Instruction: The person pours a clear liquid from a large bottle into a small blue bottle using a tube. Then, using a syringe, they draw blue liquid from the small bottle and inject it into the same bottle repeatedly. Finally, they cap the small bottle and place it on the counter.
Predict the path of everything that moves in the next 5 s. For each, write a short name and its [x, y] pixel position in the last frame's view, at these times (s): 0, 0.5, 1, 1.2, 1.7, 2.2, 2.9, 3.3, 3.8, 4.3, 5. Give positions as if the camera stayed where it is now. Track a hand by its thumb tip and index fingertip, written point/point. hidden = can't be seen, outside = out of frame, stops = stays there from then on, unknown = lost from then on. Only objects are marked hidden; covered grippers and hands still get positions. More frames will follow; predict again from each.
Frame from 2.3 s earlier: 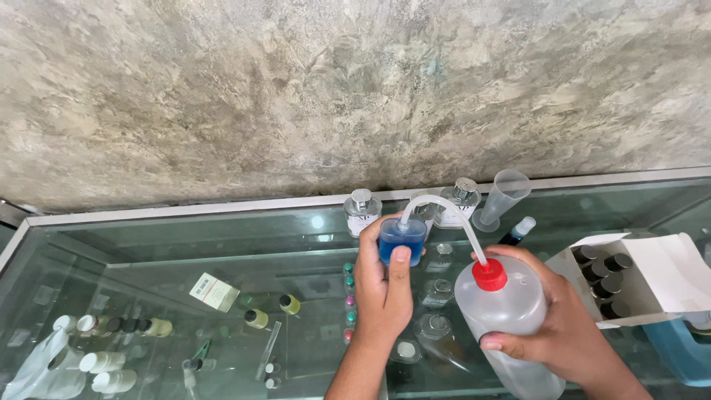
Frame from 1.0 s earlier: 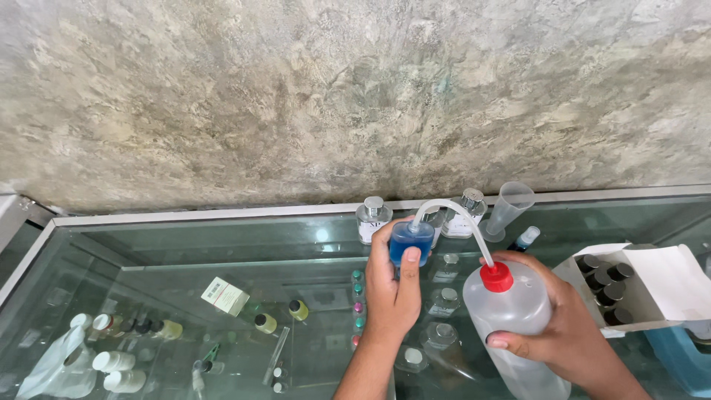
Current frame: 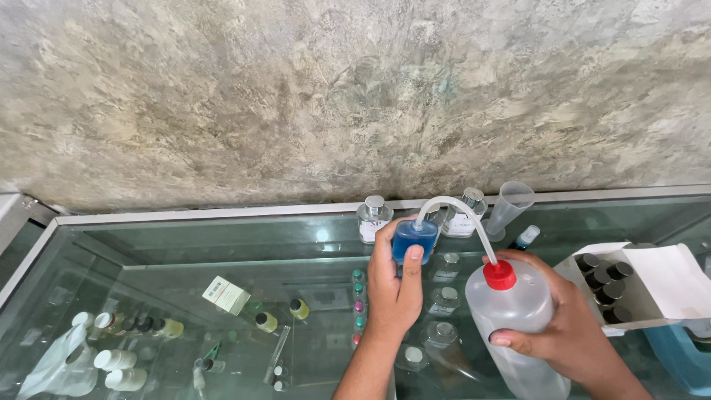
large squeeze wash bottle with red cap: [515, 324] [518, 324] [518, 328] [521, 332] [636, 297] [620, 155] [580, 187] [582, 181] stops
small glass bottle of blue liquid: [414, 241] [416, 242] [420, 247] [426, 250] [455, 301] [455, 320] [456, 317] [455, 316] [454, 318] [457, 321] [453, 312]
clear plastic syringe with needle: hidden hidden hidden hidden [607, 384] [607, 384] [607, 384] [603, 377] [583, 374] [620, 270] [512, 219]
left hand: [414, 247]/[413, 222] [417, 249]/[415, 223] [420, 254]/[417, 228] [427, 256]/[422, 232] [460, 311]/[453, 283] [462, 328]/[458, 309] [459, 325]/[456, 305] [457, 325]/[454, 302] [458, 325]/[454, 304] [459, 328]/[455, 304] [457, 316]/[451, 297]
right hand: [489, 337]/[491, 261] [493, 338]/[494, 259] [493, 338]/[498, 261] [495, 341]/[506, 263] [654, 297]/[669, 212] [604, 136]/[687, 97] [564, 171]/[635, 133] [580, 369]/[596, 349] [576, 391]/[593, 375] [611, 239]/[594, 222] [519, 187]/[497, 196]

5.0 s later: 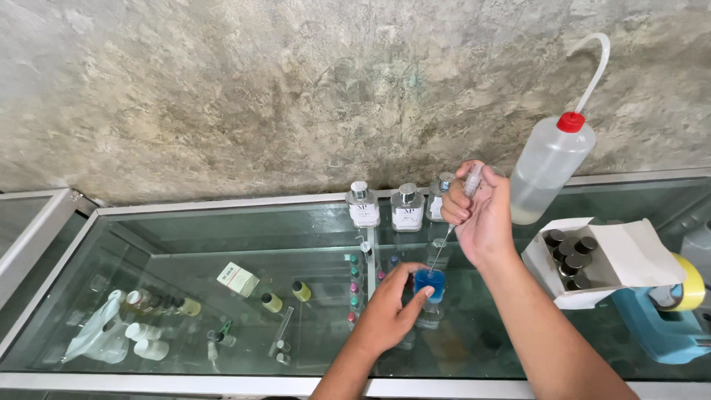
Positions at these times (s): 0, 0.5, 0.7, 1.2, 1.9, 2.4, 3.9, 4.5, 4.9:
small glass bottle of blue liquid: [428, 286] [437, 287] [438, 284] [438, 285] [435, 288] [434, 288] [437, 291] stops
clear plastic syringe with needle: [465, 194] [463, 205] [463, 203] [458, 205] [454, 206] [457, 208] stops
left hand: [429, 288]/[428, 273] [441, 288]/[440, 274] [442, 284]/[440, 271] [440, 288]/[440, 275] [436, 292]/[433, 276] [436, 292]/[433, 274] [438, 296]/[437, 278] stops
right hand: [482, 170]/[463, 179] [475, 176]/[459, 182] [481, 172]/[459, 174] [482, 178]/[477, 192] [479, 177]/[466, 189] [486, 179]/[473, 190] [491, 178]/[481, 188] [493, 172]/[474, 180] [492, 171]/[471, 177]

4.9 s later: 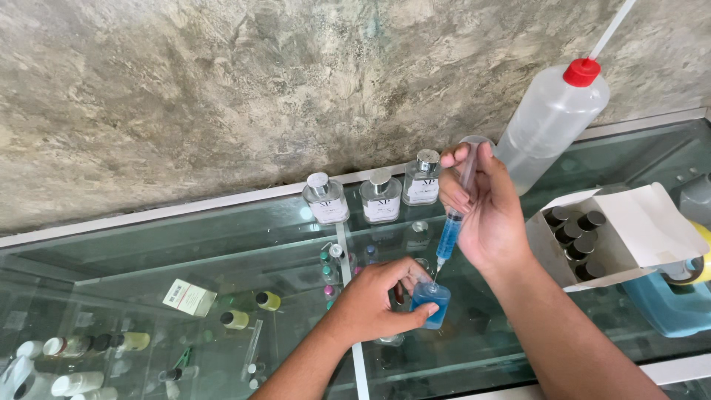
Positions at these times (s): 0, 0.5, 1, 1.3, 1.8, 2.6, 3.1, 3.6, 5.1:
small glass bottle of blue liquid: [429, 306] [430, 306] [432, 307] [427, 300] [425, 300] [424, 298] [423, 296] stops
right hand: [485, 147]/[459, 159] [493, 144]/[470, 159] [497, 142]/[466, 153] [474, 152]/[459, 120] [497, 144]/[484, 136] [500, 146]/[483, 152] [506, 146]/[482, 159] [497, 150]/[485, 167] [482, 176]/[487, 165]

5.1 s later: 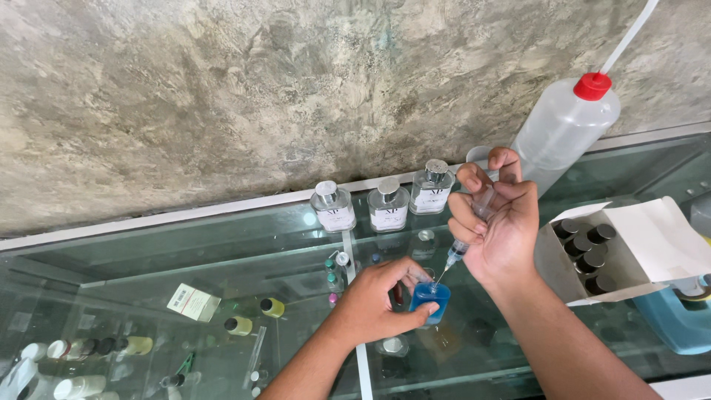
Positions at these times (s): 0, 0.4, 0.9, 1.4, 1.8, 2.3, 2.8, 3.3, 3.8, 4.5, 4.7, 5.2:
clear plastic syringe with needle: [472, 221] [465, 222] [459, 208] [465, 211] [459, 213] [460, 213] [459, 217] [460, 219] stops
right hand: [492, 187]/[498, 176] [499, 201]/[480, 177] [473, 179]/[449, 174] [485, 167]/[475, 171] [474, 176]/[459, 171] [479, 168]/[464, 166] [476, 170]/[464, 174] [478, 173]/[462, 163] [486, 166]/[471, 163] [487, 164]/[467, 150] [491, 167]/[461, 145] [497, 160]/[468, 143]

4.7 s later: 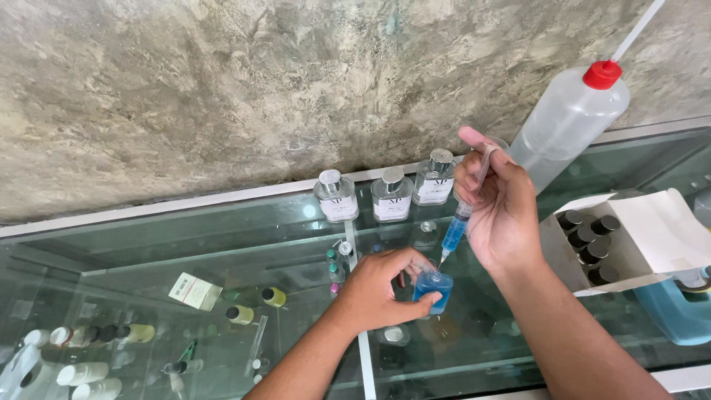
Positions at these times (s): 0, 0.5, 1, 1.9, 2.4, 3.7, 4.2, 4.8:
clear plastic syringe with needle: [464, 211] [467, 212] [476, 214] [475, 205] [475, 209] [481, 209] stops
right hand: [496, 155]/[466, 133] [503, 148]/[473, 131] [517, 144]/[490, 151] [511, 146]/[505, 127] [518, 147]/[499, 149] [516, 154]/[511, 164] [522, 156]/[515, 165] [516, 167]/[515, 163]

